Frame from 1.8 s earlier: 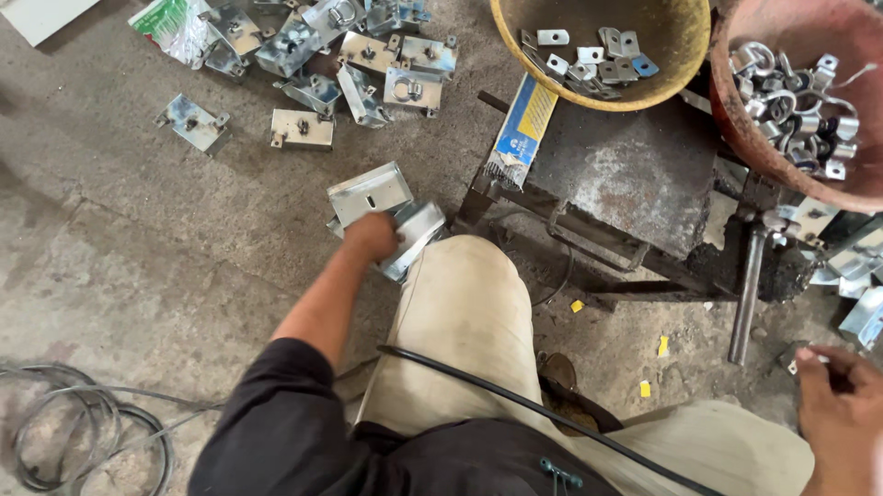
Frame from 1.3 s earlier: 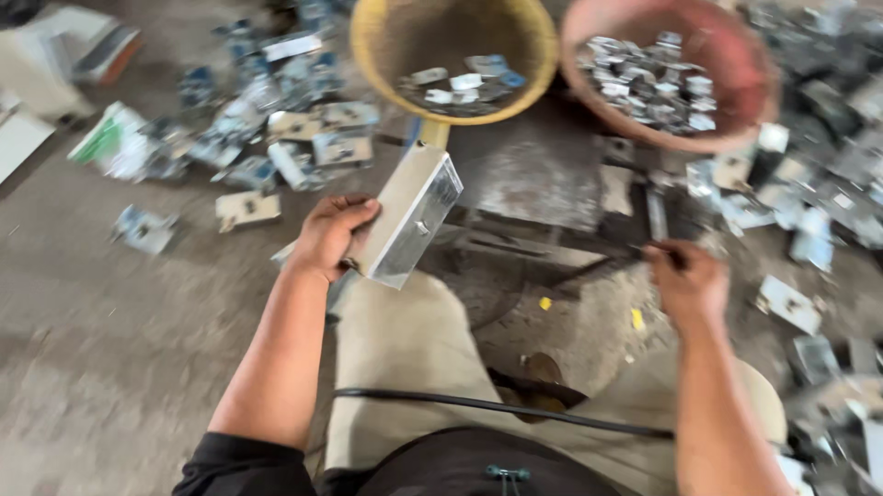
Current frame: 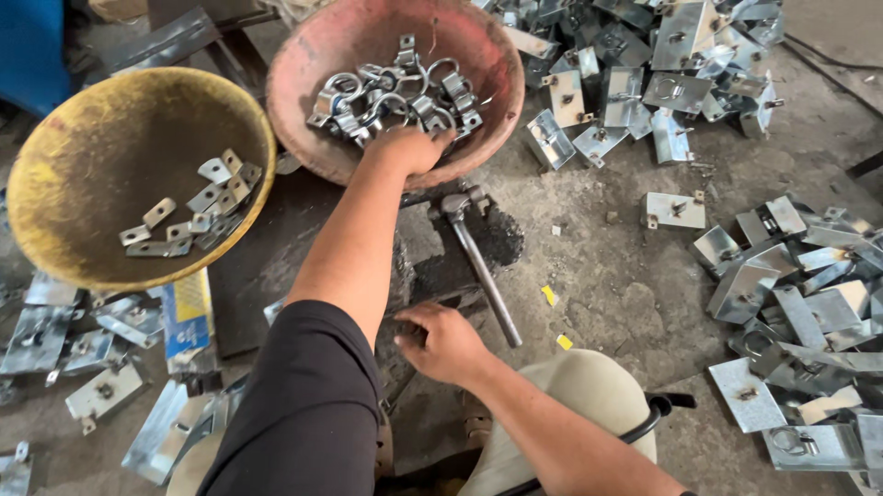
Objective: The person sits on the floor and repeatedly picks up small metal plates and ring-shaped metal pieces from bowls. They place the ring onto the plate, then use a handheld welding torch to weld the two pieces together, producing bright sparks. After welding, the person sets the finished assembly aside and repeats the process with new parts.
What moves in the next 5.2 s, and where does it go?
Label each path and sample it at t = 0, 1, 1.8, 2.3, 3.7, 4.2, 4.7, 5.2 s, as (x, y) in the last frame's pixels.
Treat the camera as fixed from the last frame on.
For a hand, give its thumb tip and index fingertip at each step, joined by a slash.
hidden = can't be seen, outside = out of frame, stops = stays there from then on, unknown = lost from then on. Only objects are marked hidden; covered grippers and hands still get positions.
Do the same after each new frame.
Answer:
folded metal plate with slot: (275, 313) (275, 313) (310, 329) (306, 324) (333, 310) (324, 307) (254, 289) (295, 261)
metal ring with clamp: (403, 127) (361, 334) (303, 291) (298, 282) (332, 272) (317, 284) hidden hidden
metal-handled hammer: (476, 259) (476, 259) (460, 205) (431, 230) hidden outside (443, 246) (449, 229)
left hand: (456, 129)/(422, 145) (358, 319)/(355, 316) (296, 266)/(291, 257) (282, 256)/(281, 240) (315, 253)/(306, 237) (291, 259)/(284, 242) (262, 297)/(251, 299) (295, 249)/(284, 232)
right hand: (401, 342)/(398, 320) (394, 370)/(375, 361) (475, 254)/(494, 220) (462, 293)/(471, 264) (431, 398)/(441, 361) outside/(537, 437) (487, 307)/(502, 271) (472, 270)/(484, 243)

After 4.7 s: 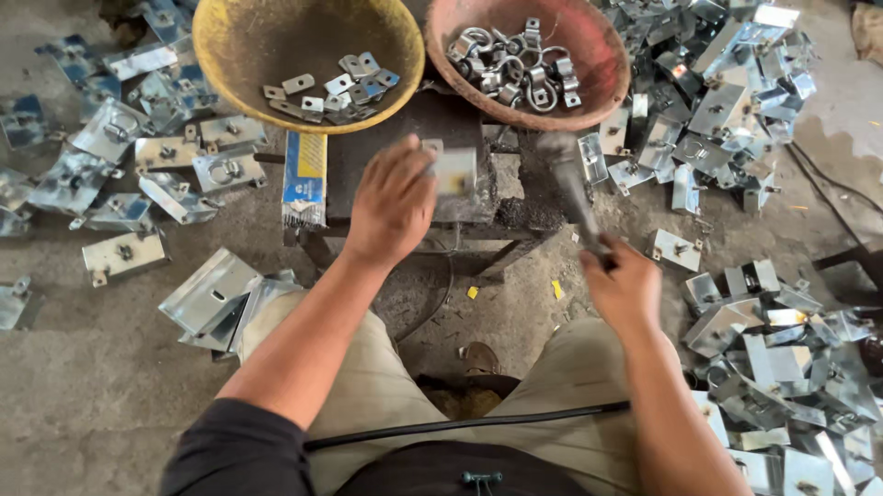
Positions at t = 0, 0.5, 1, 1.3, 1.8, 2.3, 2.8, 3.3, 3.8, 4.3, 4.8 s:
folded metal plate with slot: (448, 172) (433, 182) (429, 173) (427, 170) (425, 170) stops
metal-handled hammer: (574, 196) (546, 205) (545, 221) stops
black welding torch with cable: (694, 375) (694, 375) (694, 375) (672, 370) (662, 200) (504, 203) (500, 202) (497, 205) (491, 209) (489, 207) (528, 189)
left hand: (437, 186)/(431, 184) (433, 176)/(430, 160) (426, 163)/(420, 157) (423, 161)/(419, 148) (414, 162)/(412, 155) (412, 164)/(412, 159) (414, 164)/(406, 160) (412, 162)/(399, 153) (411, 162)/(396, 147) (409, 164)/(396, 152) (411, 154)/(391, 148)
right hand: (585, 256)/(600, 235) (548, 245)/(560, 230) (681, 331)/(701, 329) (662, 359)/(647, 359) (674, 212)/(642, 203) (469, 242)/(495, 209) (460, 242)/(485, 210) (454, 246)/(485, 210) (445, 252)/(480, 211) (441, 253)/(476, 211) (480, 226)/(514, 192)

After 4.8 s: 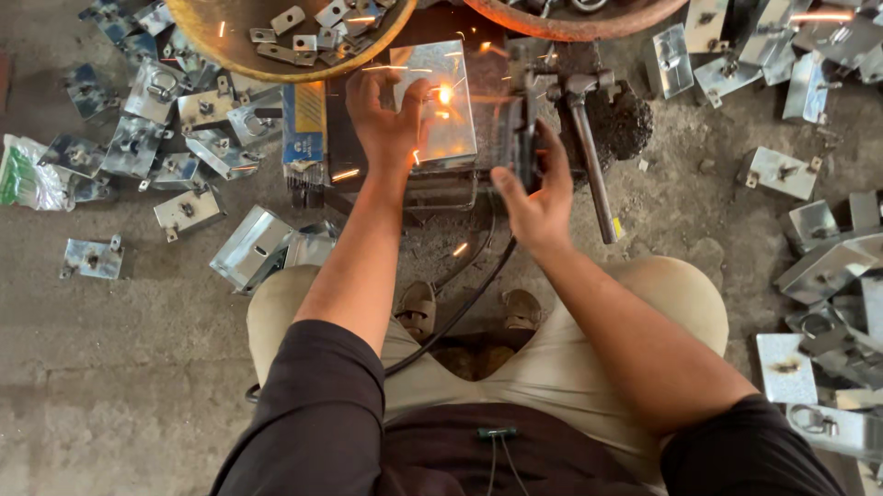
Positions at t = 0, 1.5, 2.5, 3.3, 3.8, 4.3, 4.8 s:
folded metal plate with slot: (433, 103) (455, 114) (452, 134) (452, 129) (453, 133) (457, 128) (455, 124)
black welding torch with cable: (521, 135) (592, 150) (503, 177) (501, 175) (500, 173) (509, 176) (575, 144)
left hand: (417, 83)/(394, 78) (424, 162)/(399, 124) (401, 197)/(387, 112) (399, 191)/(386, 108) (403, 194)/(389, 112) (403, 186)/(389, 110) (481, 249)/(468, 216)
right hand: (497, 170)/(543, 120) (593, 166)/(597, 139) (491, 213)/(518, 168) (487, 214)/(514, 169) (493, 208)/(512, 172) (504, 202)/(516, 169) (577, 179)/(578, 143)

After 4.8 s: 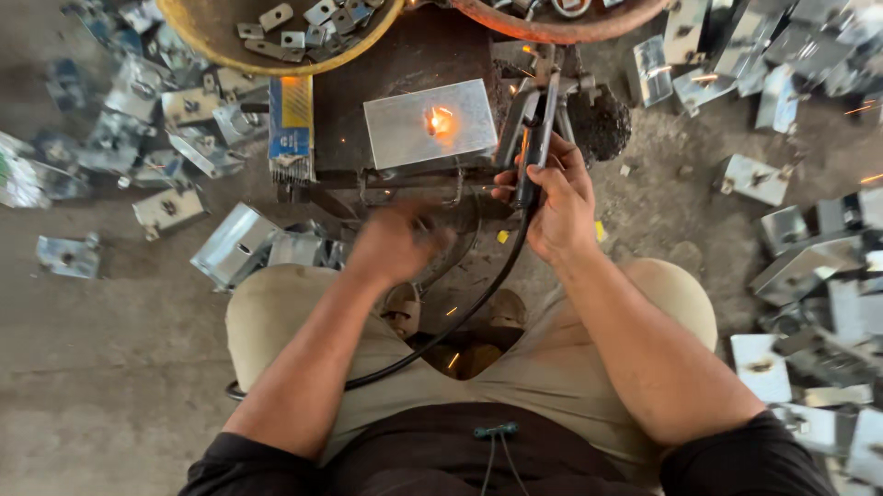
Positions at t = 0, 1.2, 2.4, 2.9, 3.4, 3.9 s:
black welding torch with cable: (533, 135) (409, 180) (421, 179) (413, 156) (547, 157) (545, 298)
left hand: (447, 239)/(436, 208) (472, 292)/(482, 255) (472, 289)/(480, 254) (453, 270)/(454, 234) (287, 169)/(276, 176) (289, 173)/(270, 173)
right hand: (536, 169)/(537, 135) (427, 213)/(421, 178) (435, 209)/(429, 173) (438, 195)/(435, 156) (603, 190)/(524, 146) (518, 301)/(546, 252)

